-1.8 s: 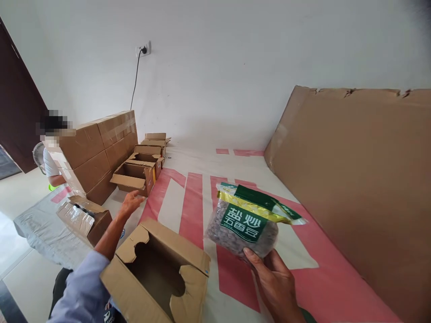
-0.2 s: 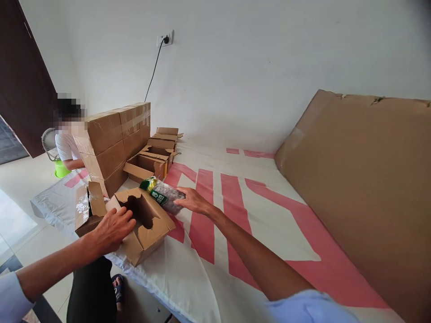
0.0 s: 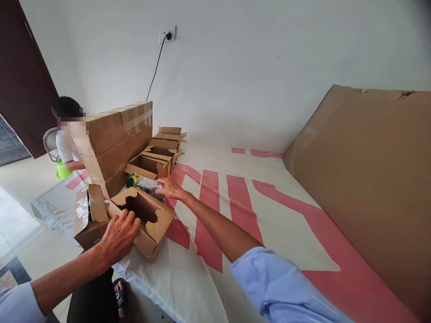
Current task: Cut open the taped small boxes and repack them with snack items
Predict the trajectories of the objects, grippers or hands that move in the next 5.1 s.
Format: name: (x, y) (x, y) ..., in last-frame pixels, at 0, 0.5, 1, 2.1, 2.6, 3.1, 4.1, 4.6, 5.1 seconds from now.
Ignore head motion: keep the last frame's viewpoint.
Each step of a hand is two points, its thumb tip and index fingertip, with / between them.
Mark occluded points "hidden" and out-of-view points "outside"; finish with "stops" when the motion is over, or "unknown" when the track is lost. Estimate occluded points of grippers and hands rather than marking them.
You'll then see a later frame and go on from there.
green and clear snack bag of beans: (147, 186) (134, 170) hidden hidden hidden hidden hidden hidden hidden
small open cardboard box: (140, 218) (138, 195) (138, 194) (136, 192) stops
small taped cardboard box: (90, 215) (90, 215) (90, 215) (90, 215) (95, 220) (147, 249) (164, 256) stops
green utility knife: (325, 308) (325, 308) (325, 308) (327, 317) (330, 319) (334, 320) (196, 250) (173, 239) (168, 237)
left hand: (126, 230)/(133, 229) (133, 209)/(139, 202) (136, 196)/(142, 188) (138, 204)/(145, 184) (85, 195)/(84, 195) (119, 233)/(118, 226) (134, 228)/(135, 234) (137, 229)/(140, 223) (137, 228)/(140, 228)
right hand: (157, 192)/(155, 188) (161, 181)/(161, 182) (161, 179)/(160, 169) (326, 322)/(326, 319) unknown

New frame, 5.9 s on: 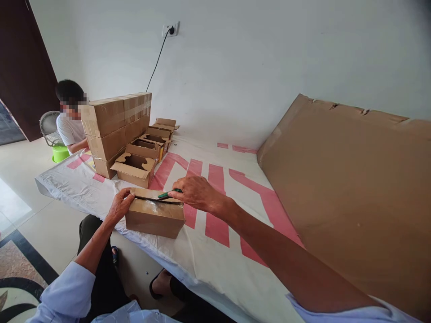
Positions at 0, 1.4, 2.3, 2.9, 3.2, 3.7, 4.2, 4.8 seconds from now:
small taped cardboard box: (156, 213) (155, 212) (167, 221) (166, 221) (167, 221) (167, 221) (167, 220) (171, 225)
green utility knife: (168, 194) (261, 262) stops
white snack packet: hidden (155, 202) (155, 202) (164, 214) (165, 216) (165, 220) (167, 212) (170, 185)
left hand: (137, 193)/(137, 191) (132, 196)/(135, 189) (143, 235)/(146, 193) (144, 236)/(145, 192) (143, 236)/(145, 193) (144, 236)/(146, 193) (144, 234)/(145, 192) (148, 208)/(147, 186)
right hand: (173, 190)/(184, 199) (184, 218)/(180, 217) (194, 215)/(183, 203) (179, 219)/(179, 217) (182, 216)/(179, 215) (177, 226)/(170, 218) (181, 209)/(173, 204) (186, 184)/(182, 183)

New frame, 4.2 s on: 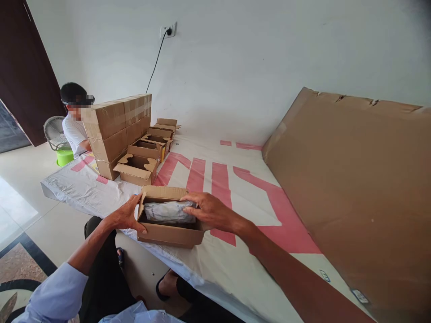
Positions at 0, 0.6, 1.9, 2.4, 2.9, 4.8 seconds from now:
small open cardboard box: (137, 169) (137, 169) (137, 169) (137, 169) (137, 169) (151, 162)
white snack packet: (170, 212) (171, 184) (168, 175) (170, 172) (169, 173) (155, 183)
left hand: (147, 234)/(147, 193) (151, 208)/(149, 186) (159, 187)/(157, 178) (160, 181)/(158, 172) (159, 182)/(157, 174) (138, 181)/(137, 171)
right hand: (184, 208)/(176, 204) (187, 183)/(183, 182) (183, 182)/(179, 178) (185, 179)/(181, 176) (184, 180)/(180, 176) (163, 188)/(164, 187)

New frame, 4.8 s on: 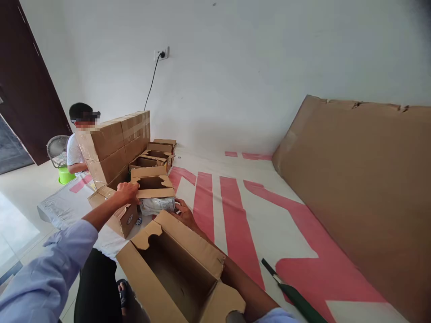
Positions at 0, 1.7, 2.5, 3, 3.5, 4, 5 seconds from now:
small open cardboard box: (152, 184) (152, 165) stops
small taped cardboard box: (176, 274) (144, 199) (143, 185) (142, 187) (139, 190) stops
small taped cardboard box: (116, 214) (116, 214) (116, 214) (116, 214) (116, 214) (94, 207) (164, 254)
white snack packet: (158, 205) hidden (162, 184) (161, 192) stops
left hand: (139, 205)/(138, 193) (127, 212)/(132, 215) (132, 191)/(138, 193) (132, 193)/(137, 192) (127, 200)/(135, 192) (88, 217)/(95, 190) (147, 252)/(146, 225)

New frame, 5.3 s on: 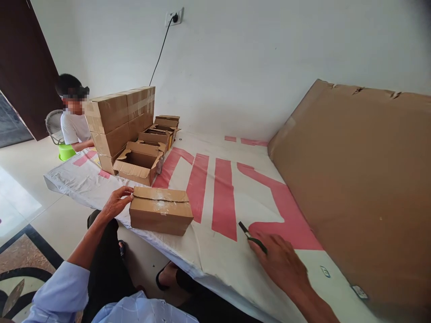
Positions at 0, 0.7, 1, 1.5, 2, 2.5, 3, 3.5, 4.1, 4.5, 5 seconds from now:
small taped cardboard box: (161, 211) (165, 211) (166, 210) (166, 210) (168, 210) (170, 210) (169, 211) (169, 210) (171, 210) (173, 210) (171, 206)
green utility knife: (257, 243) (220, 219) (203, 208) (209, 204) (197, 201) (196, 204) (185, 199) (174, 195) (182, 201) (186, 203) (187, 206)
left hand: (133, 195)/(133, 193) (140, 200)/(137, 196) (141, 200)/(139, 197) (137, 202)/(145, 197) (140, 202)/(146, 195) (143, 204)/(149, 198) (145, 207)/(153, 198) (147, 206)/(153, 198) (148, 207)/(154, 199) (151, 208)/(157, 198) (148, 208)/(153, 191)

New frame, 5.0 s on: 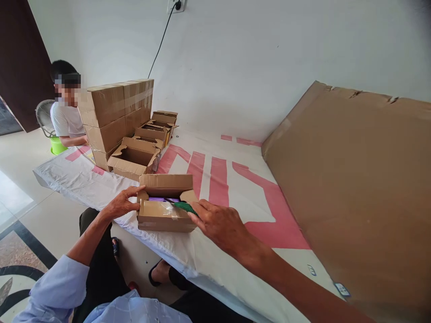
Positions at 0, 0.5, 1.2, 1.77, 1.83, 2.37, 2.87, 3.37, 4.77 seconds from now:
small taped cardboard box: (167, 206) (170, 207) (164, 214) (166, 216) (166, 217) (168, 214) (171, 220) stops
green utility knife: (185, 207) (246, 236) (244, 240) stops
purple tissue pack: (162, 199) (162, 199) (162, 199) (159, 213) (160, 213) (186, 190) (177, 187) (170, 174) (168, 172)
left hand: (143, 208)/(149, 190) (144, 210)/(149, 191) (137, 228)/(143, 184) (140, 230)/(144, 185) (140, 230)/(144, 185) (142, 226)/(146, 184) (166, 197)/(170, 171) (160, 179)/(163, 169) (157, 186)/(159, 166)
right hand: (193, 210)/(195, 213) (246, 238)/(246, 237) (182, 225)/(180, 227) (170, 223)/(169, 216) (170, 222)/(168, 214) (201, 191)/(195, 179) (191, 173)/(183, 172) (186, 183)/(179, 171) (182, 183)/(177, 175)

